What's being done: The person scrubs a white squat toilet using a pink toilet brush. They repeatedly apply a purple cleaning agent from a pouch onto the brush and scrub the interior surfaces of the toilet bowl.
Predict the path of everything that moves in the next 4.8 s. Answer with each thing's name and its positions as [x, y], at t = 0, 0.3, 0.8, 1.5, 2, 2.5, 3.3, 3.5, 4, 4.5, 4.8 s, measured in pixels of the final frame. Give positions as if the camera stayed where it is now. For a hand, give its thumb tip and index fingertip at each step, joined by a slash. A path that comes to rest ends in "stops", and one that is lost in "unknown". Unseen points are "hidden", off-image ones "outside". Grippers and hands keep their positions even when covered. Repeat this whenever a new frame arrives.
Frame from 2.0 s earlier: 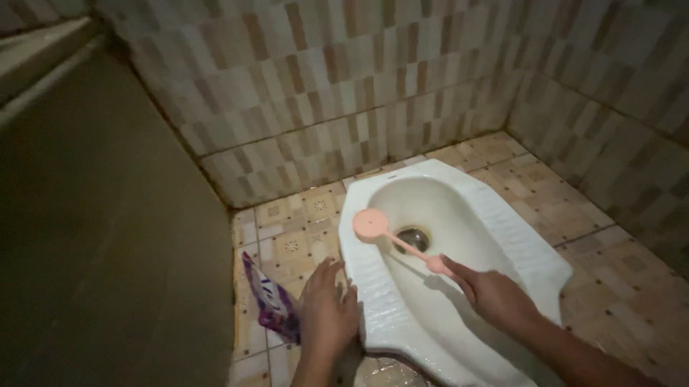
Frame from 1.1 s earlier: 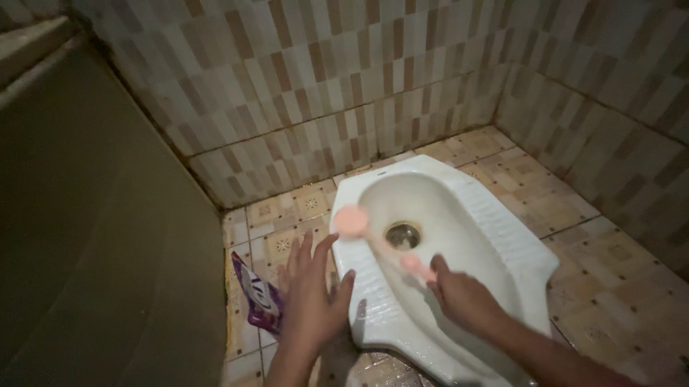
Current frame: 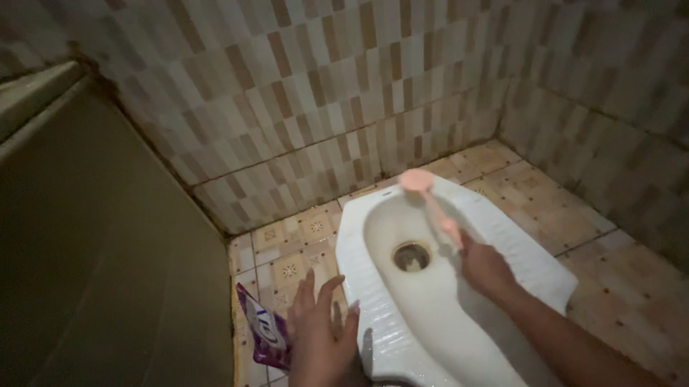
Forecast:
pink toilet brush: [439, 214] [446, 207] [408, 235] [390, 306] [422, 303] [402, 306] [432, 263] [424, 264] [428, 255] [434, 249] [443, 240]
purple Giv soap pouch: [266, 331] [266, 331] [266, 331] [266, 331] [278, 343] [299, 317] [310, 304] [312, 301] [316, 310] [307, 280] [306, 261]
left hand: [356, 309]/[340, 274] [346, 307]/[335, 274] [376, 305]/[365, 254] [278, 330]/[239, 305] [269, 335]/[261, 332] [278, 322]/[287, 318] [291, 284]/[288, 280] [296, 279]/[290, 275] [299, 297]/[298, 283] [287, 261]/[290, 249] [284, 250]/[284, 243]
right hand: [460, 245]/[458, 240] [461, 250]/[461, 241] [447, 268]/[442, 258] [457, 333]/[432, 303] [480, 339]/[454, 310] [466, 316]/[443, 296] [483, 295]/[470, 276] [477, 300]/[469, 281] [479, 292]/[469, 270] [486, 285]/[476, 265] [491, 279]/[483, 259]

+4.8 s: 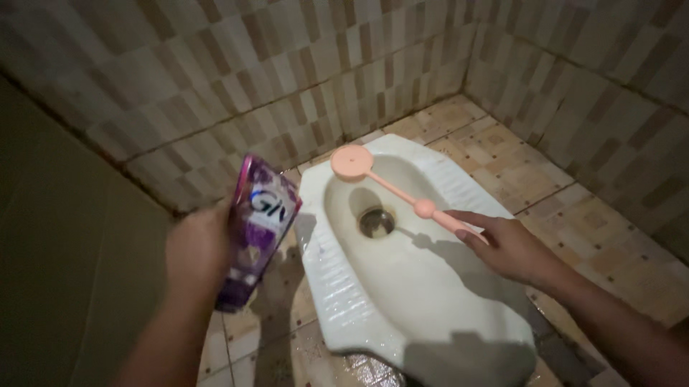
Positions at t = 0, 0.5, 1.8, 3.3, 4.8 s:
pink toilet brush: [406, 197] [420, 187] [538, 131] [509, 150] [515, 126]
purple Giv soap pouch: [257, 229] [254, 235] [404, 178] [310, 158] [425, 234]
left hand: [231, 219]/[232, 210] [230, 225]/[232, 229] [407, 150]/[404, 149] [298, 143]/[298, 137] [440, 201]/[429, 200]
right hand: [455, 233]/[447, 213] [471, 220]/[464, 203] [579, 187]/[576, 168] [561, 205]/[555, 180] [561, 186]/[556, 160]

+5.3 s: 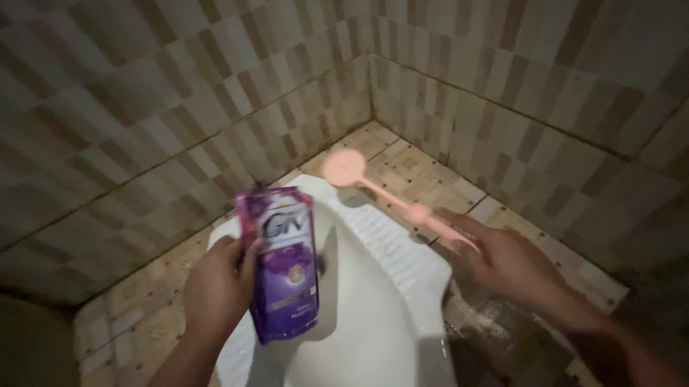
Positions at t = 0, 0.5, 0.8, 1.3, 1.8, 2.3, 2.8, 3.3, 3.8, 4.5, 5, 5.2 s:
pink toilet brush: [399, 203] [273, 375] [283, 352] [279, 308] [267, 300] [251, 359] [271, 362] [276, 360] [343, 357] [327, 322] [303, 308] [312, 294]
purple Giv soap pouch: [282, 262] [123, 362] [121, 350] [129, 338] [121, 355] stops
left hand: [255, 245]/[250, 251] [102, 369]/[107, 358] [98, 361]/[97, 351] [111, 349]/[104, 352] [63, 349]/outside [189, 373]/[157, 351] outside outside outside/[156, 383] outside/[191, 376] outside/[195, 366] outside/[194, 363]
right hand: [460, 250]/[443, 215] [348, 386]/[315, 360] [340, 358]/[315, 336] [336, 327]/[319, 309] [316, 326]/[299, 302] [299, 381]/[281, 347] [335, 364]/[310, 340] [352, 370]/[331, 348] [409, 353]/[382, 333] [393, 338]/[368, 314] [355, 328]/[341, 305] [363, 327]/[349, 302]

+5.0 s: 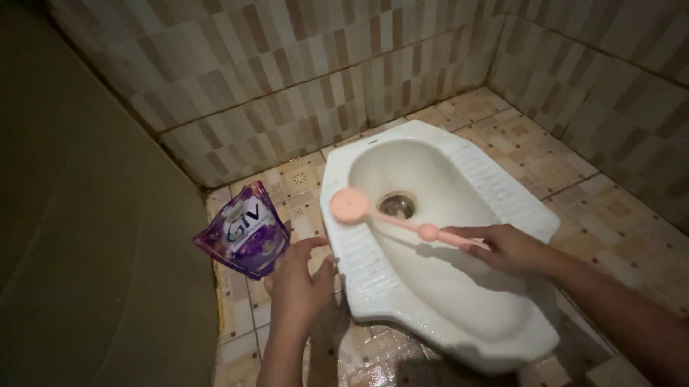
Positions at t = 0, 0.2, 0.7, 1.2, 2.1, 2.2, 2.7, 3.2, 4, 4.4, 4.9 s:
pink toilet brush: [408, 226] [415, 218] [438, 238] [410, 231] [398, 199] [381, 221] [376, 195] [384, 199] [435, 243] [411, 252] [405, 270]
left hand: [331, 261]/[322, 244] [330, 260]/[323, 241] [326, 254]/[321, 237] [326, 256]/[314, 234] [328, 245]/[326, 228] [330, 245]/[326, 228] [333, 248]/[328, 231] [336, 249]/[331, 230] [342, 250]/[335, 227] [335, 244]/[328, 225] [344, 230]/[332, 205]
right hand: [457, 250]/[441, 232] [462, 253]/[446, 232] [501, 258]/[473, 241] [466, 251]/[448, 232] [438, 237]/[427, 218] [436, 240]/[424, 223] [417, 232]/[407, 206] [424, 237]/[403, 211] [495, 277]/[467, 252] [475, 265]/[451, 243] [480, 301]/[450, 267]

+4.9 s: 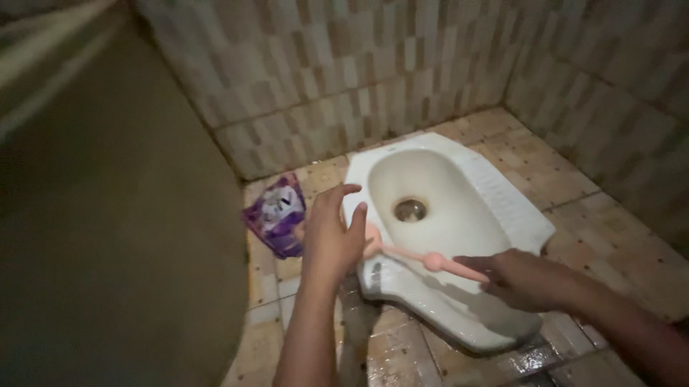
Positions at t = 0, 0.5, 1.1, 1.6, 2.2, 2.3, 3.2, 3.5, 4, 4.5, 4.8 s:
pink toilet brush: [413, 255] [393, 242] [405, 247] [425, 243] [427, 257] [426, 239] [399, 213] [400, 221] [417, 225] [437, 238] [434, 238]
left hand: [363, 209]/[355, 188] [345, 231]/[335, 210] [339, 242]/[333, 228] [352, 242]/[344, 220] [357, 238]/[348, 216] [356, 235]/[346, 212] [368, 220]/[364, 199] [367, 211]/[362, 190] [368, 207]/[365, 188] stops
right hand: [477, 285]/[454, 256] [448, 278]/[430, 249] [464, 260]/[450, 240] [486, 261]/[474, 244] [486, 272]/[472, 254] [483, 270]/[471, 252] [446, 238]/[436, 224] [452, 240]/[437, 225] [468, 250]/[451, 233] [494, 264]/[477, 246] [490, 261]/[477, 246]

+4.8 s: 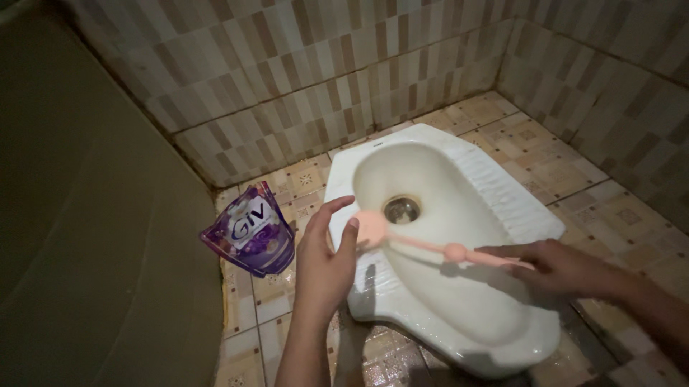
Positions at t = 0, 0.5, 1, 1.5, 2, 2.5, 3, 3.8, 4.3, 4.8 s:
pink toilet brush: [432, 247] [406, 220] [380, 203] [371, 198] [428, 164] [463, 155] [460, 155] [419, 166] [437, 160] [440, 166]
left hand: [356, 220]/[352, 199] [350, 223]/[342, 203] [329, 231]/[325, 211] [344, 223]/[334, 203] [359, 220]/[350, 201] [354, 225]/[344, 208] [359, 230]/[349, 212] [345, 236]/[336, 217] [345, 241]/[336, 216] [345, 244]/[337, 219]
right hand: [496, 272]/[479, 254] [460, 256]/[440, 234] [428, 232]/[417, 217] [423, 221]/[412, 198] [451, 197]/[449, 181] [484, 200]/[477, 181] [471, 192]/[470, 179] [452, 201]/[444, 183] [458, 203]/[452, 185] [461, 205]/[458, 189]

